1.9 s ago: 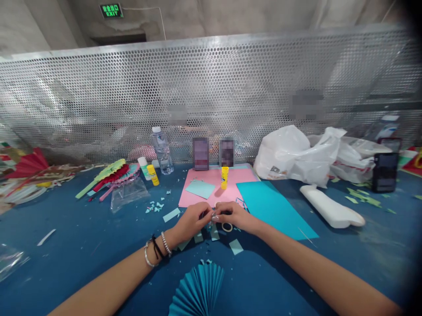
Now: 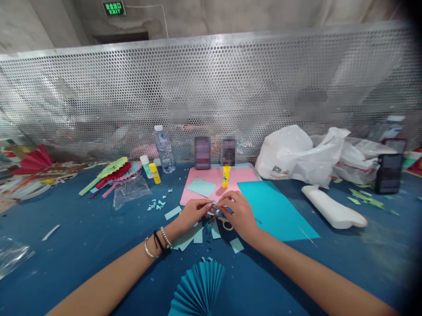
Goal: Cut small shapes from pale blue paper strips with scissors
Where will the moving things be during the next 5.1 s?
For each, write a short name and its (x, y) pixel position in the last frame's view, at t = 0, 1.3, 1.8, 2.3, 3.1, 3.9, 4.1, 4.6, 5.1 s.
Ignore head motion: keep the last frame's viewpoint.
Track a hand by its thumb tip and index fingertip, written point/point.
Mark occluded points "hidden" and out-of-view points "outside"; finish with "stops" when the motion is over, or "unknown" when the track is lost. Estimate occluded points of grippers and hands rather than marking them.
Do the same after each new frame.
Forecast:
white-handled scissors: (222, 220) (222, 220) (222, 220) (222, 220) (214, 216) (218, 204) (215, 209) stops
small folded pale blue paper piece: (214, 205) (216, 206) (215, 209) (210, 202) (206, 195) (197, 190) (199, 190) (203, 191) (203, 195)
left hand: (213, 205)/(217, 206) (215, 208)/(218, 216) (217, 212)/(217, 217) (212, 203)/(211, 210) (206, 196)/(207, 194) (197, 188)/(199, 189) (199, 190)/(201, 191) (202, 191)/(205, 194) (204, 195)/(207, 193)
right hand: (219, 206)/(217, 206) (218, 202)/(214, 207) (215, 204)/(215, 210) (226, 208)/(219, 203) (227, 222)/(225, 218) (229, 213)/(224, 207) (219, 218)/(224, 214) (220, 216)/(216, 216) (217, 220)/(214, 220)

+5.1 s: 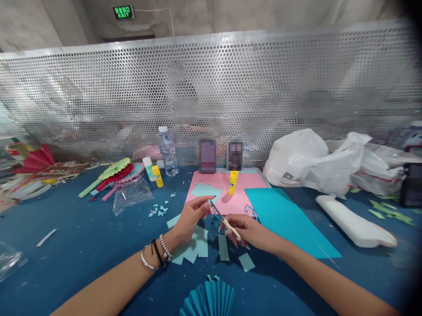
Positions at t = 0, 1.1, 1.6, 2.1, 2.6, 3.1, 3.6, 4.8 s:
white-handled scissors: (225, 221) (232, 231) (231, 233) (232, 233) (233, 231) (233, 230) (234, 224) (233, 230)
small folded pale blue paper piece: (210, 203) (223, 218) (222, 218) (224, 218) (223, 218) (222, 218) (224, 224) (218, 214)
left hand: (211, 203)/(214, 200) (225, 221)/(228, 221) (226, 223)/(226, 222) (225, 221)/(226, 222) (223, 217)/(226, 223) (223, 214)/(226, 223) (226, 220)/(220, 224) (220, 216)/(217, 229)
right hand: (226, 232)/(222, 232) (225, 248)/(232, 249) (226, 245)/(232, 250) (226, 245)/(233, 251) (225, 244)/(235, 253) (228, 244)/(237, 251) (224, 235)/(231, 241) (227, 241)/(235, 248)

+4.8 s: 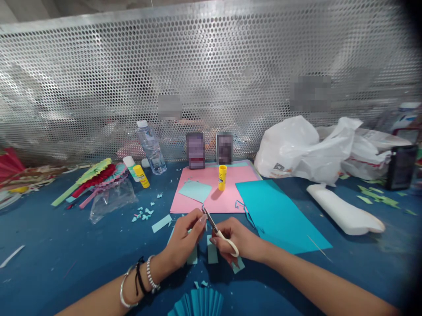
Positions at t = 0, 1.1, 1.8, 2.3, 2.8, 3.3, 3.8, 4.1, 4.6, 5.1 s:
small folded pale blue paper piece: (204, 216) (196, 215) (196, 214) (196, 215) (195, 214) (197, 213) (201, 214) stops
left hand: (206, 218)/(203, 232) (195, 213)/(194, 228) (196, 213)/(195, 228) (196, 214)/(195, 227) (195, 213)/(194, 226) (197, 212)/(196, 225) (202, 214)/(202, 228) stops
right hand: (214, 245)/(223, 251) (210, 253)/(222, 256) (209, 251)/(223, 257) (212, 248)/(224, 257) (210, 246)/(224, 258) (206, 252)/(217, 260) (207, 245)/(216, 252) (207, 245)/(217, 252) (207, 246)/(219, 255) (207, 246)/(219, 256)

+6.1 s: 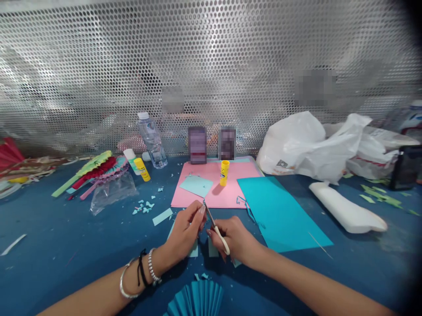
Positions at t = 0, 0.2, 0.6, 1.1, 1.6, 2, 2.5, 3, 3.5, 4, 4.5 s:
white-handled scissors: (216, 229) (216, 229) (215, 228) (238, 218) (246, 209) (234, 204) stops
small folded pale blue paper piece: (203, 206) (203, 206) (202, 206) (201, 209) (208, 214) (209, 220) (213, 226) (216, 233) (216, 230) (216, 229) (217, 225)
left hand: (205, 208)/(203, 222) (205, 208)/(203, 222) (205, 208)/(204, 221) (200, 211)/(197, 224) (207, 217)/(201, 231) (207, 221)/(202, 233) (211, 229)/(205, 239) (212, 241)/(206, 246) (214, 238)/(210, 243) (216, 234)/(208, 241) (214, 228)/(211, 235)
right hand: (212, 236)/(216, 247) (212, 236)/(216, 246) (210, 235)/(216, 246) (243, 227)/(233, 213) (245, 205)/(239, 198) (217, 219)/(221, 227) (215, 224)/(225, 244) (214, 228)/(225, 246) (217, 227)/(226, 249) (216, 229)/(224, 248) (217, 228)/(224, 243)

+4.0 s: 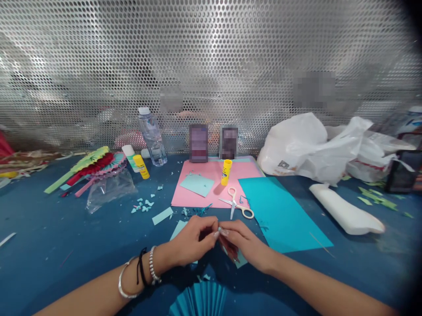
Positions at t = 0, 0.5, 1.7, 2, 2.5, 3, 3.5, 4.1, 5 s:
left hand: (219, 235)/(211, 242) (217, 228)/(214, 236) (217, 224)/(212, 237) (217, 225)/(212, 236) (216, 228)/(213, 237) (217, 230)/(215, 238) (217, 233)/(216, 240) (214, 228)/(213, 236) (211, 221)/(212, 228)
right hand: (219, 229)/(227, 249) (219, 228)/(227, 244) (221, 225)/(229, 243) (222, 223)/(230, 239) (219, 232)/(227, 239) stops

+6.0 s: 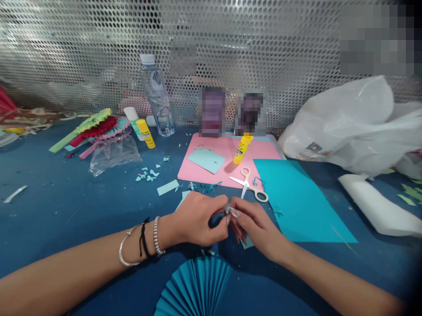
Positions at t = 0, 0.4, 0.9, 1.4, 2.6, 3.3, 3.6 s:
small folded pale blue paper piece: (228, 210) (228, 210) (228, 212) (229, 202) (227, 191) (230, 192) (230, 193)
left hand: (226, 220)/(218, 219) (226, 221)/(219, 220) (226, 221)/(218, 220) (228, 200)/(222, 212) (226, 192)/(232, 196) (231, 197)/(236, 204) (232, 197)/(234, 206)
right hand: (231, 210)/(234, 226) (231, 211)/(233, 226) (230, 211)/(233, 226) (232, 209)/(231, 221) (235, 196)/(230, 195) (241, 198)/(235, 195) (241, 201)/(230, 190)

